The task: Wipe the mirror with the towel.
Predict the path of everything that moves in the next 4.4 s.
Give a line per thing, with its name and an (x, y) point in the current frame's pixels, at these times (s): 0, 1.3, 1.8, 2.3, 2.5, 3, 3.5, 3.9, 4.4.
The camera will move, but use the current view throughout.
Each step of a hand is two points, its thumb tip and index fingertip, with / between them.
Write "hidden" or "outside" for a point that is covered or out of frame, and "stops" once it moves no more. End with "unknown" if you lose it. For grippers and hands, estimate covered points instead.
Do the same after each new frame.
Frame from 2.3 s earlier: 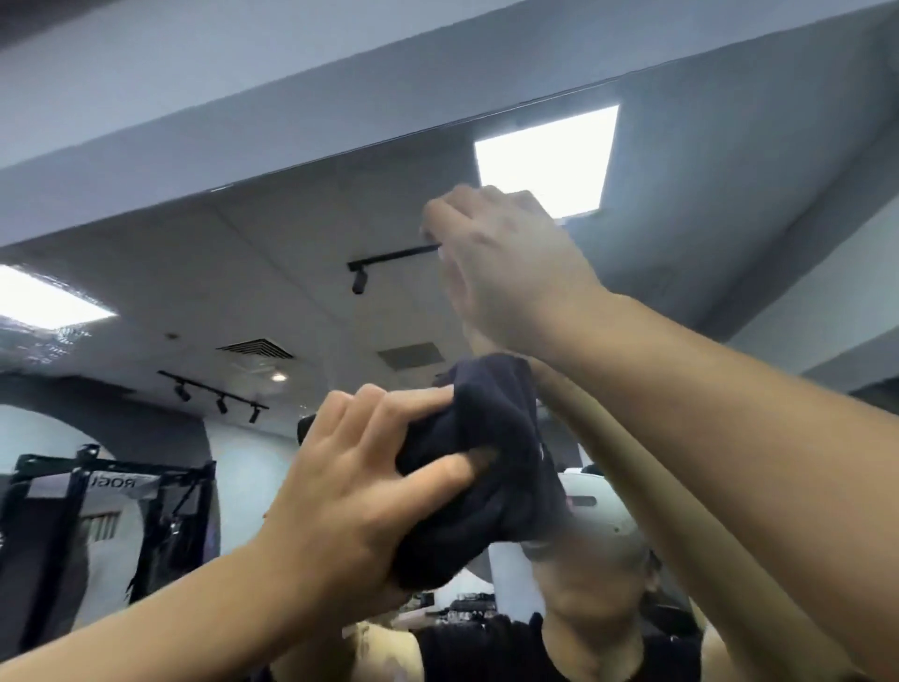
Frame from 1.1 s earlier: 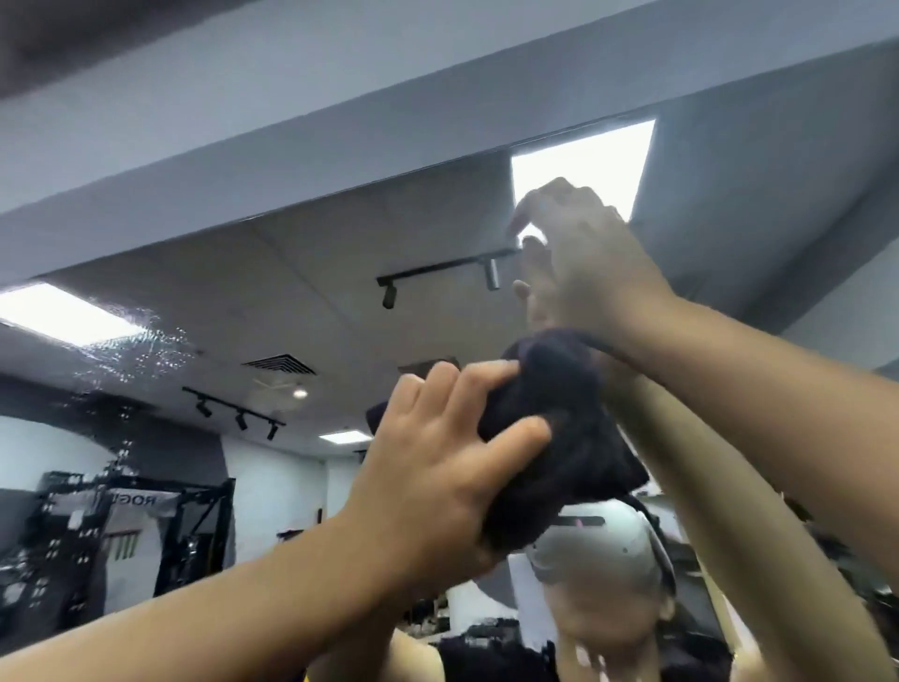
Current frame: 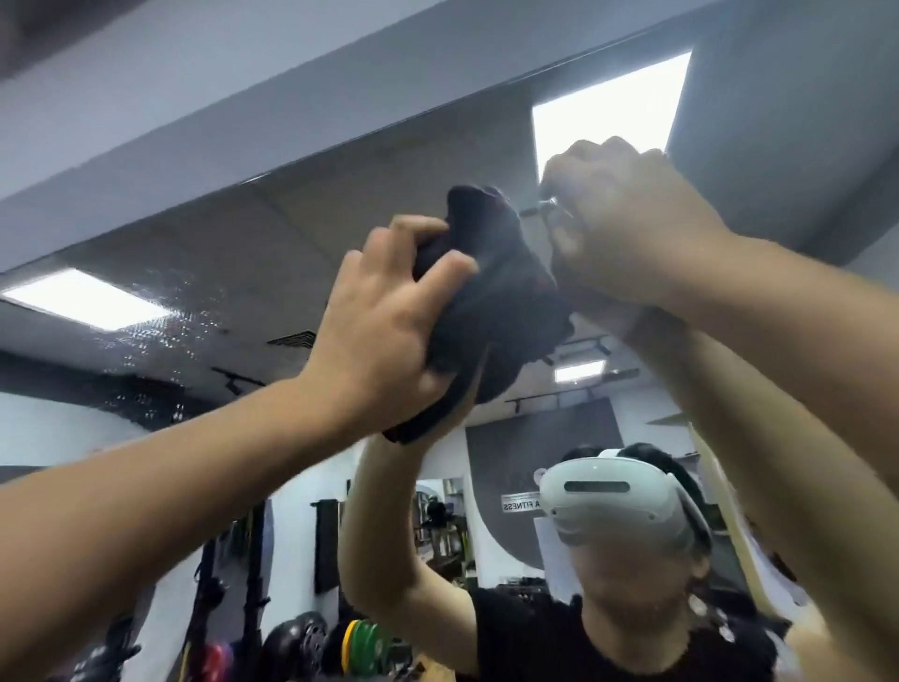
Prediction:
dark towel: (457, 309) (282, 361) (207, 397) (200, 218) (180, 309) (86, 584) (120, 236) (88, 407) (23, 518)
left hand: (465, 337)/(462, 273) (285, 397)/(278, 331) (213, 418)/(209, 359) (207, 218)/(184, 175) (204, 316)/(183, 271) (66, 597)/(78, 573) (128, 234)/(102, 192) (92, 435)/(88, 382) (14, 537)/(22, 498)
right hand: (546, 193)/(543, 190) (336, 248)/(346, 256) (283, 280)/(285, 275) (290, 271)/(296, 269) (285, 274)/(290, 269) (158, 338)/(168, 314) (182, 343)/(184, 330) (157, 311)/(151, 295) (107, 340)/(115, 333)

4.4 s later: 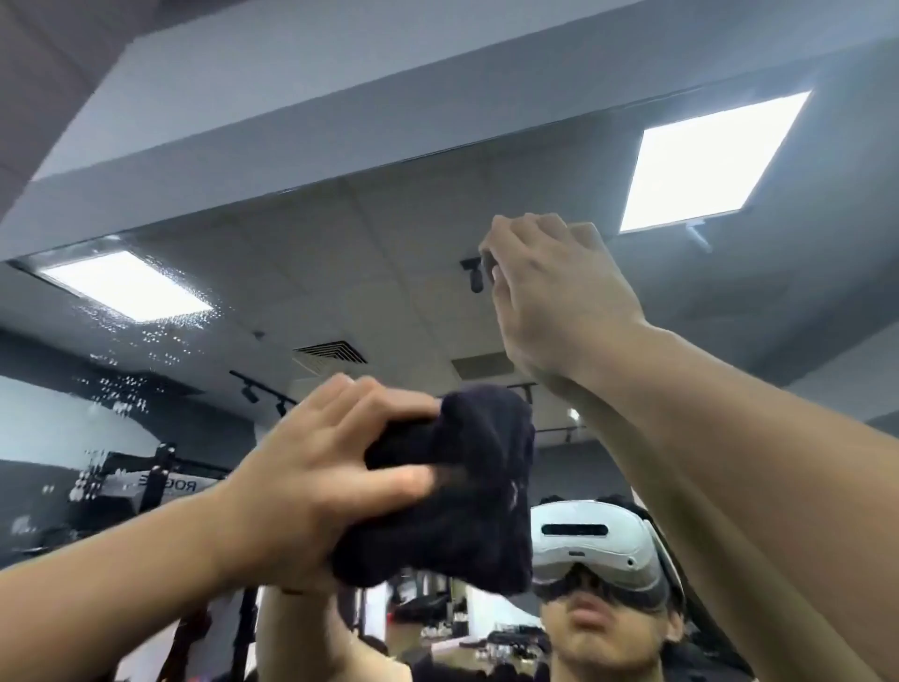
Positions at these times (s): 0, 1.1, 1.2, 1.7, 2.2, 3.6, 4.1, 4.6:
dark towel: (442, 492) (281, 544) (262, 588) (222, 279) (177, 305) (102, 375) outside (70, 250)
left hand: (427, 519)/(444, 462) (278, 567)/(300, 528) (249, 597)/(266, 586) (228, 286)/(226, 237) (191, 315)/(184, 264) (102, 399)/(111, 342) outside (81, 249)/(62, 211)
right hand: (498, 267)/(489, 262) (325, 292)/(318, 262) (317, 308)/(316, 274) (319, 314)/(330, 292) (312, 306)/(322, 312) (179, 332)/(198, 322) (85, 365)/(93, 360) (97, 356)/(104, 362)

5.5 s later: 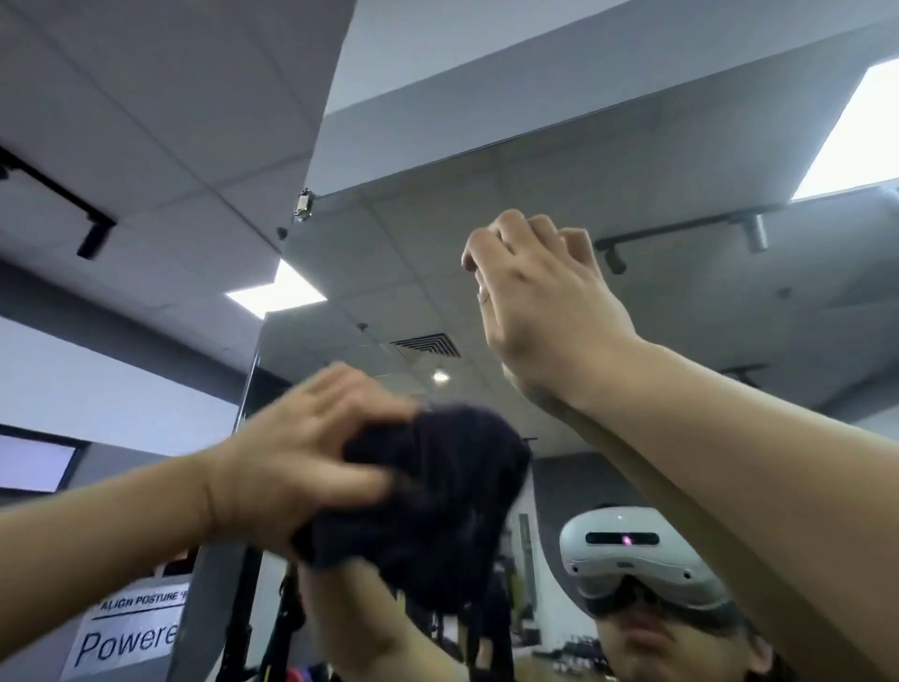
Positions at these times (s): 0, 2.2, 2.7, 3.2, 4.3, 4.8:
dark towel: (414, 492) hidden outside outside outside outside

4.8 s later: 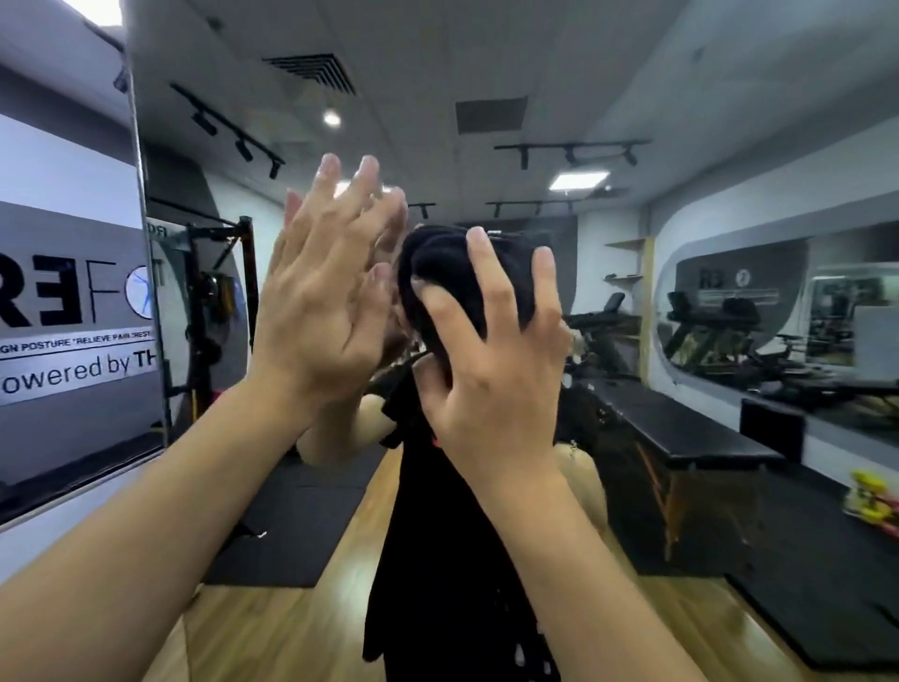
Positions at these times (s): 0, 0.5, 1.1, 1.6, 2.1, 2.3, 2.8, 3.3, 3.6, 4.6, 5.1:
dark towel: (480, 309) (724, 261) (468, 281) (683, 268) outside outside outside outside outside outside outside
left hand: (375, 263)/(386, 195) (411, 261)/(423, 200) (432, 161)/(456, 143) (678, 183)/(704, 153) (861, 221)/(875, 169) (840, 224)/(848, 176) (854, 208)/(855, 173) outside outside outside outside
right hand: (440, 343)/(431, 283) (658, 263)/(762, 180) (410, 314)/(429, 242) (599, 300)/(659, 226) outside outside (809, 353)/(864, 263) outside outside outside outside

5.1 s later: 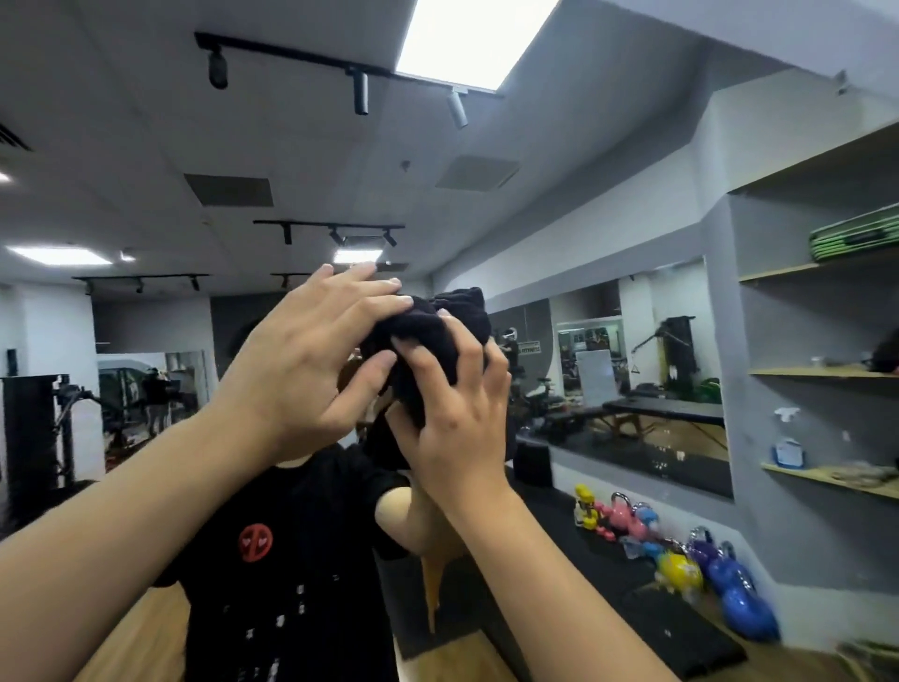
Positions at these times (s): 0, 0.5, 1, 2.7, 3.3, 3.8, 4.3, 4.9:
dark towel: (438, 352) (732, 361) (677, 370) (839, 338) (841, 335) (843, 333) outside (870, 396)
left hand: (385, 353)/(401, 303) (581, 339)/(583, 309) (585, 326)/(581, 305) (774, 331)/(753, 318) unknown
right hand: (397, 382)/(409, 331) (719, 370)/(739, 331) (641, 387)/(665, 343) (816, 346)/(825, 319) unknown

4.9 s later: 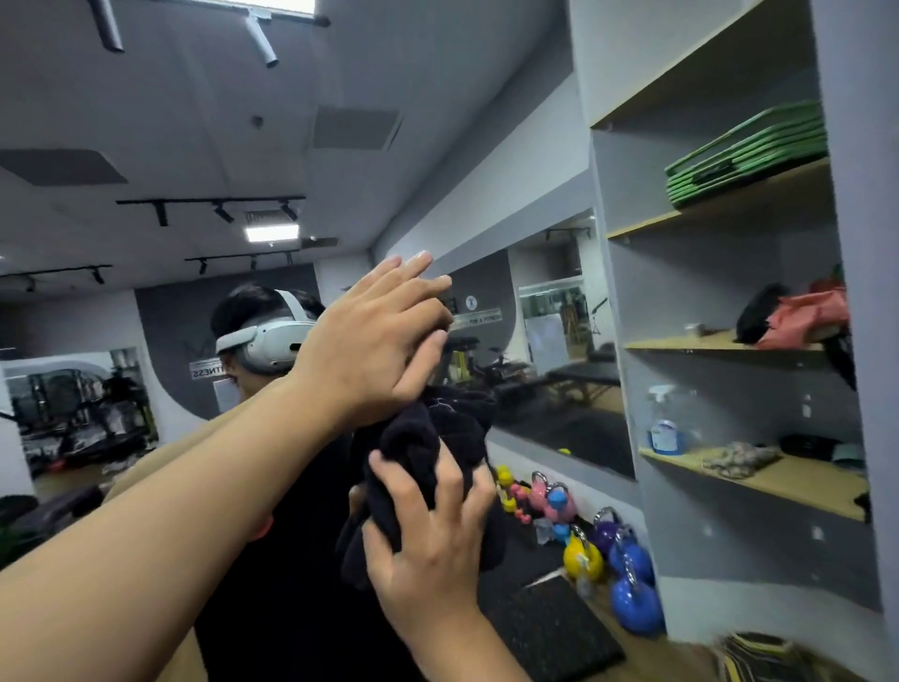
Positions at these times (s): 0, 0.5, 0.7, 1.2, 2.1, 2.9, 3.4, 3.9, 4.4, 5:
dark towel: (428, 485) (600, 424) (679, 388) (813, 342) (740, 298) (740, 403) (844, 346) (786, 331) (811, 335) (735, 423)
left hand: (436, 329)/(438, 323) (494, 338)/(479, 311) (573, 350)/(572, 318) (614, 334)/(594, 312) (673, 312)/(649, 291) (771, 303)/(726, 298) (742, 314)/(713, 309) (752, 308)/(725, 292) (742, 318)/(713, 303) (758, 309)/(730, 307)
right hand: (367, 510)/(371, 452) (572, 445)/(582, 412) (660, 407)/(669, 374) (790, 341)/(804, 318) (720, 321)/(727, 293) (712, 414)/(710, 401) (826, 360)/(835, 335) (757, 348)/(760, 321) (796, 354)/(801, 331) (712, 456)/(729, 408)

